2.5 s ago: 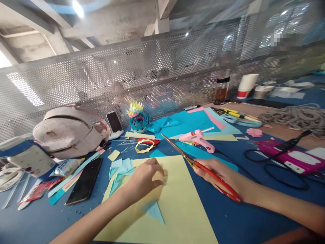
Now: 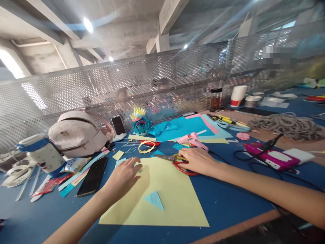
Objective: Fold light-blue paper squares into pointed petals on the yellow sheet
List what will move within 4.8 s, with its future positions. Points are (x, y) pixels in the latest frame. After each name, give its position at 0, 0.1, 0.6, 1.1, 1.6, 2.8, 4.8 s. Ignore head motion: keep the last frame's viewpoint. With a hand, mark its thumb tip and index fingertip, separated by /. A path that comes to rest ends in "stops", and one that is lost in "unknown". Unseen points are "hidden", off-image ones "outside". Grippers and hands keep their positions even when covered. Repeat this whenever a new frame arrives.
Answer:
light-blue folded paper petal: (154, 200) (154, 200) (154, 200) (154, 200) (154, 200) (152, 206) (162, 183)
thin light-blue paper scrap: (146, 168) (144, 167) (135, 162) (135, 162) hidden hidden hidden
left hand: (139, 175)/(141, 168) (139, 172)/(139, 165) (142, 164)/(141, 159) (142, 166)/(142, 161) (132, 149)/(131, 144) (145, 210)/(154, 201) unknown
right hand: (179, 161)/(183, 160) (180, 162)/(183, 161) (181, 163)/(184, 162) (182, 165)/(185, 163) (182, 166)/(185, 163) (182, 161)/(184, 159) (163, 179)/(160, 179)

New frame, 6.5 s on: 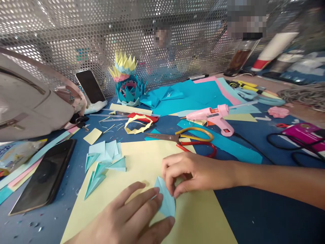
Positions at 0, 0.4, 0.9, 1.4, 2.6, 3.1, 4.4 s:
light-blue folded paper petal: (166, 199) (167, 201) (166, 202) (165, 206) stops
left hand: (162, 234)/(172, 220) (160, 228)/(175, 217) (162, 235)/(173, 215) (164, 232)/(175, 218) (163, 243)/(173, 212) outside/(174, 215) (162, 241)/(171, 218)
right hand: (171, 201)/(173, 198) (160, 203)/(163, 194) (157, 208)/(162, 190) (155, 205)/(163, 187) stops

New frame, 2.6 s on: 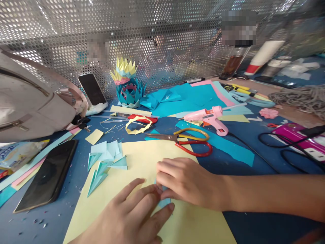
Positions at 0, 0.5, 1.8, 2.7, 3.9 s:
light-blue folded paper petal: (164, 200) (165, 201) (165, 200) (163, 193) (174, 206)
left hand: (163, 234)/(172, 207) (166, 238)/(173, 209) (162, 233)/(171, 211) (164, 239)/(171, 209) outside/(171, 231)
right hand: (155, 199)/(164, 186) (155, 197)/(164, 185) (155, 198)/(164, 185) (170, 209)/(170, 196) (171, 186)/(172, 183)

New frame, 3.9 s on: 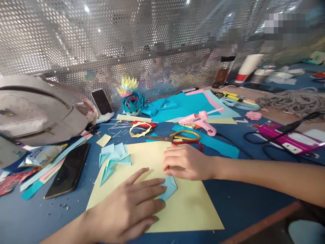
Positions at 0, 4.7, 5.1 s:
right hand: (165, 173)/(168, 173) (168, 180)/(164, 181) (169, 189)/(167, 184)

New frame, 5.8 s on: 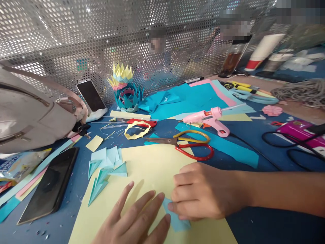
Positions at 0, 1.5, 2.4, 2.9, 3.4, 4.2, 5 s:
light-blue folded paper petal: (176, 216) (178, 218) (179, 222) (179, 222) (183, 224) (174, 210) (177, 217)
left hand: (155, 241)/(166, 218) (162, 232)/(172, 212) outside/(175, 225) outside/(177, 226) outside/(185, 243) outside/(185, 227) unknown
right hand: (175, 216)/(173, 208) (186, 224)/(183, 211) (196, 230)/(203, 219) (190, 225)/(193, 219) (177, 208)/(180, 204) (171, 201)/(164, 195) (171, 201)/(169, 210)

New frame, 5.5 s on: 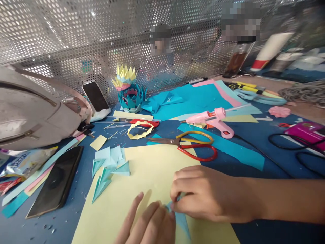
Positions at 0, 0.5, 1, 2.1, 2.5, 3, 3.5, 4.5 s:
light-blue folded paper petal: (180, 218) (180, 214) (180, 217) (180, 216) (180, 219) (181, 222) (183, 226) (184, 223)
right hand: (179, 205)/(179, 213) (180, 197)/(182, 204) (186, 203)/(185, 208) (190, 206)/(199, 206) (188, 216)/(189, 217) (188, 216)/(179, 215) (187, 224)/(175, 215) outside/(177, 211)

